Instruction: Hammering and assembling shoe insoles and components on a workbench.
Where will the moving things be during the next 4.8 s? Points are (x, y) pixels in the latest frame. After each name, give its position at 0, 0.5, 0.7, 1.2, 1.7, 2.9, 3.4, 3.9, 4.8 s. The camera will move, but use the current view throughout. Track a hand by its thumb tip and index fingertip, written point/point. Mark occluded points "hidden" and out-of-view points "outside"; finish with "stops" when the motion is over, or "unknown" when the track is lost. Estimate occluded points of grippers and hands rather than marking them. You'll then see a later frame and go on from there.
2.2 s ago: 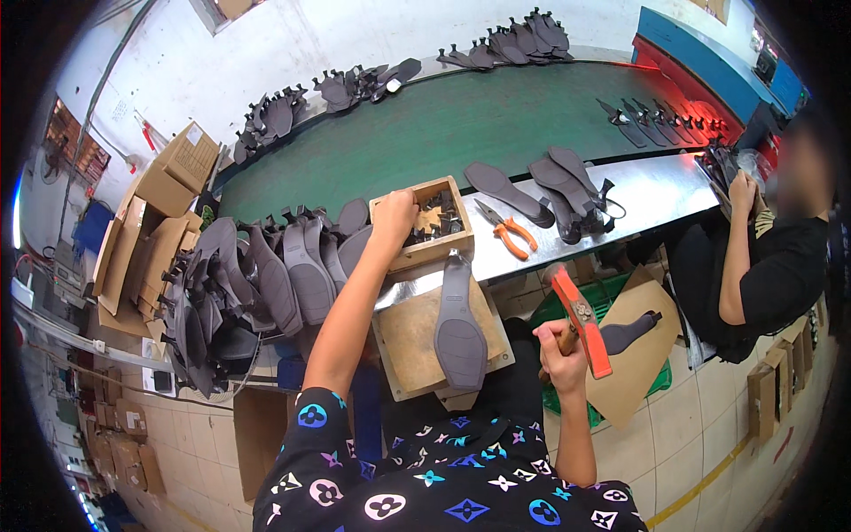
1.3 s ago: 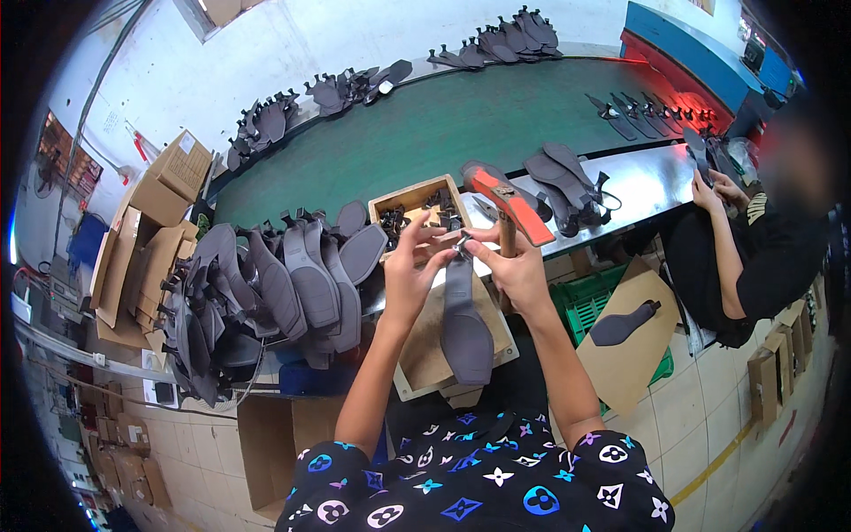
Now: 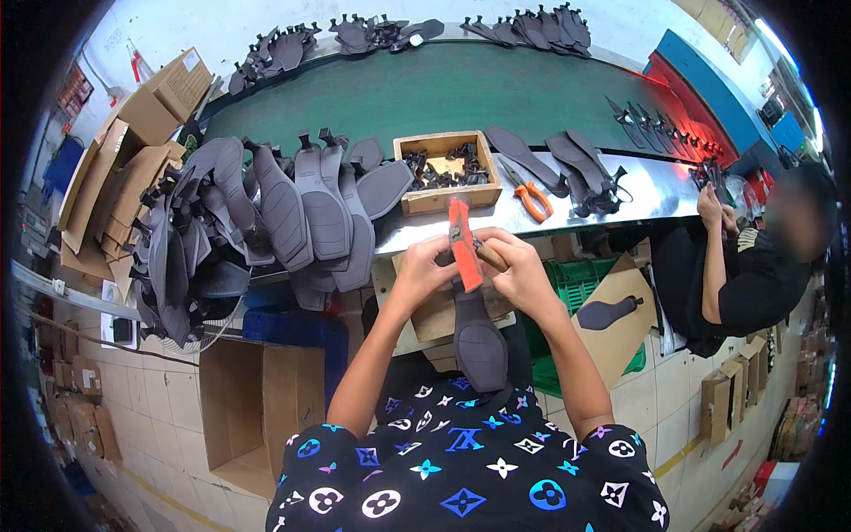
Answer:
red-headed hammer with wooden handle: (467, 245) (499, 260) (604, 287) (505, 270) (465, 284) stops
orange-handled pliers: (527, 192) (527, 192) (527, 192) (527, 192) (527, 192) (527, 192) (538, 178) (526, 357) (539, 369)
dark gray heeled shoe sole: (477, 330) (477, 330) (477, 326) (480, 332) (462, 425) (451, 458) (421, 411) (461, 426) (464, 427)
small black heel tip: hidden hidden (470, 254) (479, 298) (492, 366) (483, 398) (435, 346) (474, 367) (479, 366)
left hand: (466, 266)/(462, 248) (465, 265)/(468, 249) (468, 273)/(457, 224) (467, 272)/(466, 248) (487, 389)/(493, 389) (468, 431)/(471, 425) (440, 368)/(448, 372) (474, 384)/(487, 384) (475, 381)/(484, 392)
right hand: (477, 266)/(480, 252) (515, 302)/(517, 271) (520, 309)/(527, 279) (513, 304)/(512, 279) (501, 335)/(485, 308) (497, 364)/(489, 347) (540, 185)/(539, 196) (544, 386)/(525, 357) (561, 397)/(553, 376)

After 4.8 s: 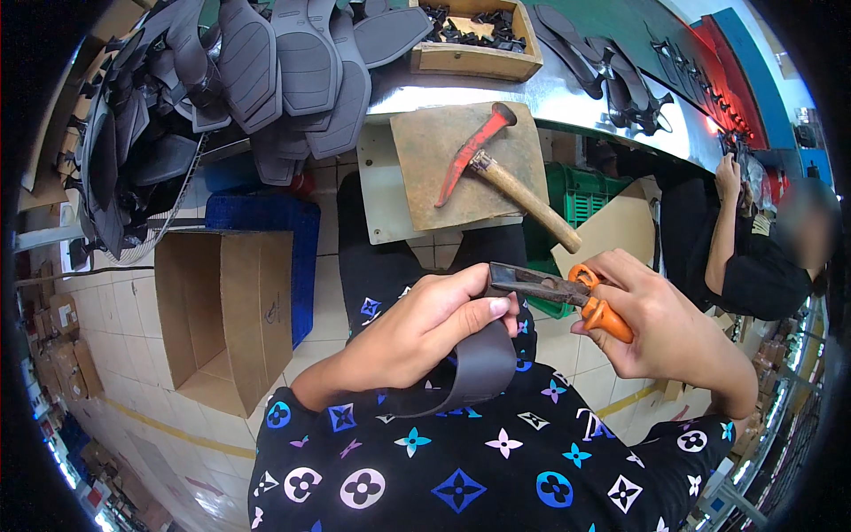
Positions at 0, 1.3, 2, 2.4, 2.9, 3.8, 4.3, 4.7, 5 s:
red-headed hammer with wooden handle: (481, 162) (481, 162) (481, 162) (481, 162) (481, 162) (610, 219) (600, 92) (602, 71) (586, 52)
orange-handled pliers: (572, 294) (571, 73) (573, 82) stops
dark gray heeled shoe sole: (479, 362) (463, 397) (610, 245) stops
dark gray heeled shoe sole: hidden hidden hidden hidden outside (458, 186) stops
small black heel tip: (501, 277) (490, 322) hidden hidden hidden hidden hidden hidden hidden
left hand: (503, 301)/(506, 314) (487, 352)/(490, 338) (615, 213)/(602, 157) (546, 161)/(535, 121) (511, 117)/(465, 23) (477, 35)/(483, 26) (466, 42)/(468, 34) (485, 27)/(485, 10) (523, 68)/(526, 46)
right hand: (592, 335)/(589, 306) (566, 83)/(581, 81) (636, 212)/(643, 210) (585, 45)/(598, 39) outside (580, 228)/(578, 220) (575, 98)/(571, 97) (573, 78)/(567, 72) (550, 83)/(542, 78)

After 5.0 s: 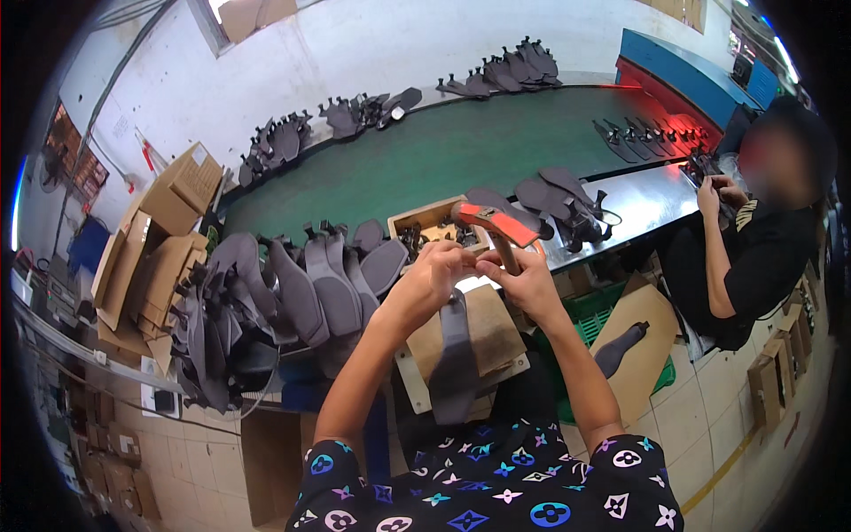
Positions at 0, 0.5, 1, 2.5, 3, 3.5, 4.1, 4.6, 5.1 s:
red-headed hammer with wooden handle: (499, 229) (484, 246) (458, 306) (480, 334) (466, 338) stops
dark gray heeled shoe sole: (455, 362) (456, 370) (461, 391) (472, 384) (479, 467) (490, 489) (490, 464) (330, 298) (312, 293)
small black heel tip: (472, 262) hidden hidden hidden (484, 403) (498, 429) hidden hidden hidden
left hand: (462, 266)/(454, 254) (463, 306)/(455, 292) (467, 321)/(462, 307) (464, 331)/(457, 306) (479, 426)/(492, 431) (492, 451)/(518, 448) (481, 426)/(503, 400) (305, 295)/(294, 275) (328, 286)/(324, 271)
right hand: (482, 268)/(482, 263) (473, 289)/(477, 284) (478, 314)/(473, 303) (496, 355)/(489, 332) (486, 376)/(473, 355) (511, 405)/(481, 438) (500, 414)/(485, 403) (586, 307)/(583, 290) (610, 302)/(606, 295)

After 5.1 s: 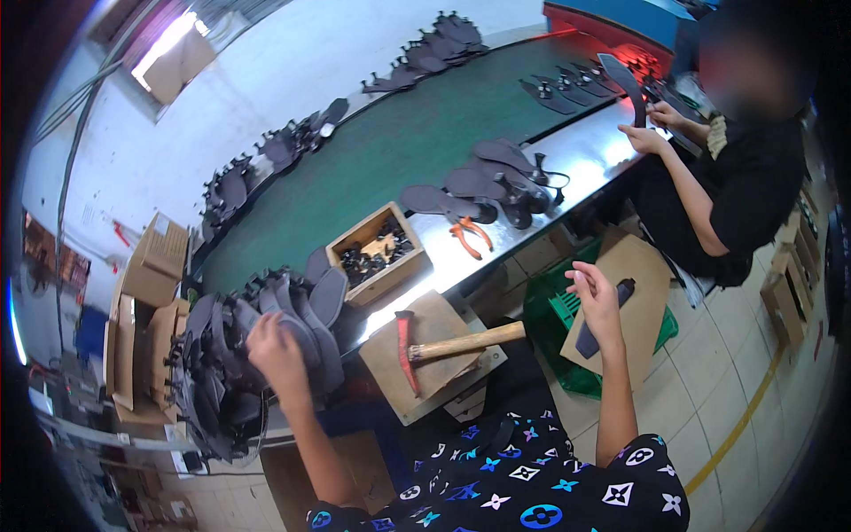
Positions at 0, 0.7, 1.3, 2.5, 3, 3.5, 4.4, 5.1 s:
red-headed hammer with wooden handle: (418, 352) (418, 352) (418, 352) (575, 321) (486, 263) (435, 254) (401, 330) (439, 318)
dark gray heeled shoe sole: hidden hidden (349, 307) (415, 374) (415, 374) (427, 376) (457, 383) (455, 382)
small black heel tip: hidden hidden hidden hidden hidden (400, 297) hidden (406, 326)
left hand: (285, 329)/(278, 316) (382, 268)/(379, 259) (393, 349)/(372, 315) (373, 265)/(367, 250) (382, 267)/(378, 270) (415, 323)/(400, 297) (414, 337)/(409, 324) (412, 336)/(409, 323)
right hand: (576, 274)/(573, 265) (562, 179)/(566, 170) (390, 324)/(357, 304) (538, 334)/(533, 325) (449, 294)/(451, 280) (411, 305)/(410, 293) (424, 336)/(412, 324) (441, 377)/(440, 349)

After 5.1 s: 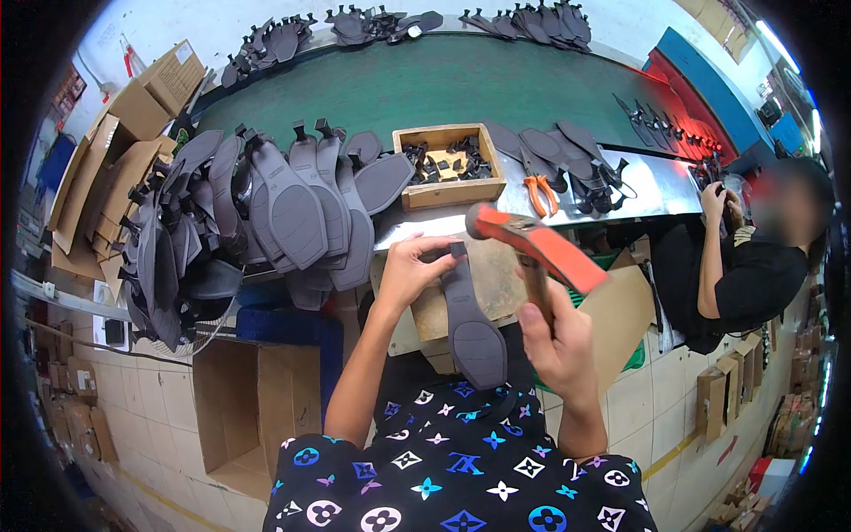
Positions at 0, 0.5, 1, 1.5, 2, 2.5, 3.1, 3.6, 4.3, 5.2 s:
red-headed hammer with wooden handle: (535, 253) (576, 286) (570, 300) (465, 257) (449, 274) (449, 274) (449, 274) (449, 274) (498, 310) (590, 268)
dark gray heeled shoe sole: (472, 326) (472, 325) (477, 324) (487, 397) (485, 461) (519, 493) (482, 503) (457, 394) (329, 160) (329, 160)
small black heel tip: (457, 249) (457, 250) (457, 250) (491, 337) (511, 398) (532, 415) (524, 430) (441, 317) hidden hidden
left hand: (457, 261)/(457, 247) (457, 271)/(446, 222) (460, 276)/(444, 223) (484, 357)/(492, 341) (506, 422)/(524, 415) (513, 453)/(525, 435) (515, 463)/(518, 455) (424, 347)/(428, 329) (292, 180)/(260, 165) (532, 196)/(529, 130)
right hand: (519, 313)/(522, 284) (533, 336)/(540, 286) (518, 320)/(520, 295) (497, 288)/(495, 254) (526, 408)/(502, 380) (546, 434)/(513, 403) (546, 456)/(512, 420) (518, 375)/(499, 299) (505, 348)/(513, 344) (578, 283)/(581, 266)

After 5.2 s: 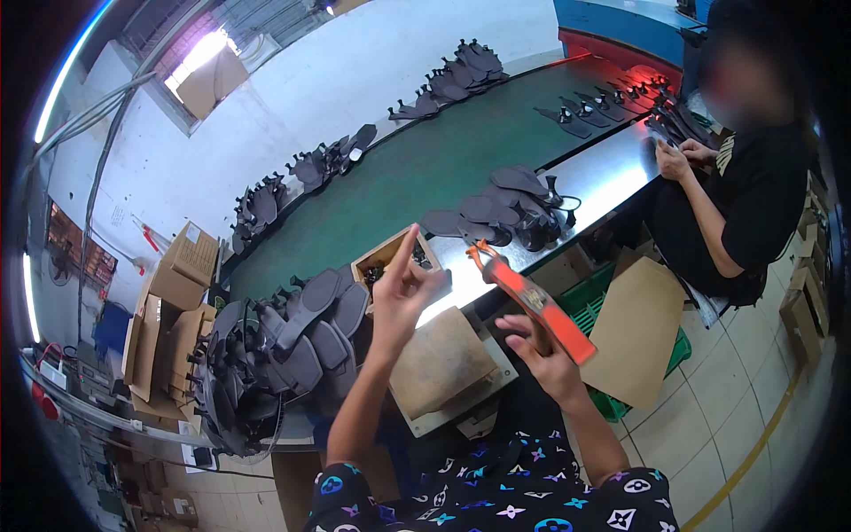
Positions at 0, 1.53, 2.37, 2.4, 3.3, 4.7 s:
red-headed hammer with wooden handle: (537, 309) (638, 375) (506, 282) (484, 284) (418, 341) (535, 310)
dark gray heeled shoe sole: hidden (525, 199) (458, 382) (461, 382) (460, 402) (465, 395)
left hand: (440, 279)/(410, 229) (544, 208)/(527, 200) (420, 330)/(402, 296) (426, 335)/(409, 301) (437, 346)/(432, 331) (446, 358)/(414, 318)
right hand: (511, 334)/(510, 316) (611, 401)/(609, 397) (496, 333)/(496, 318) (478, 333)/(477, 317) (453, 344)/(434, 332) (476, 375)/(476, 340)

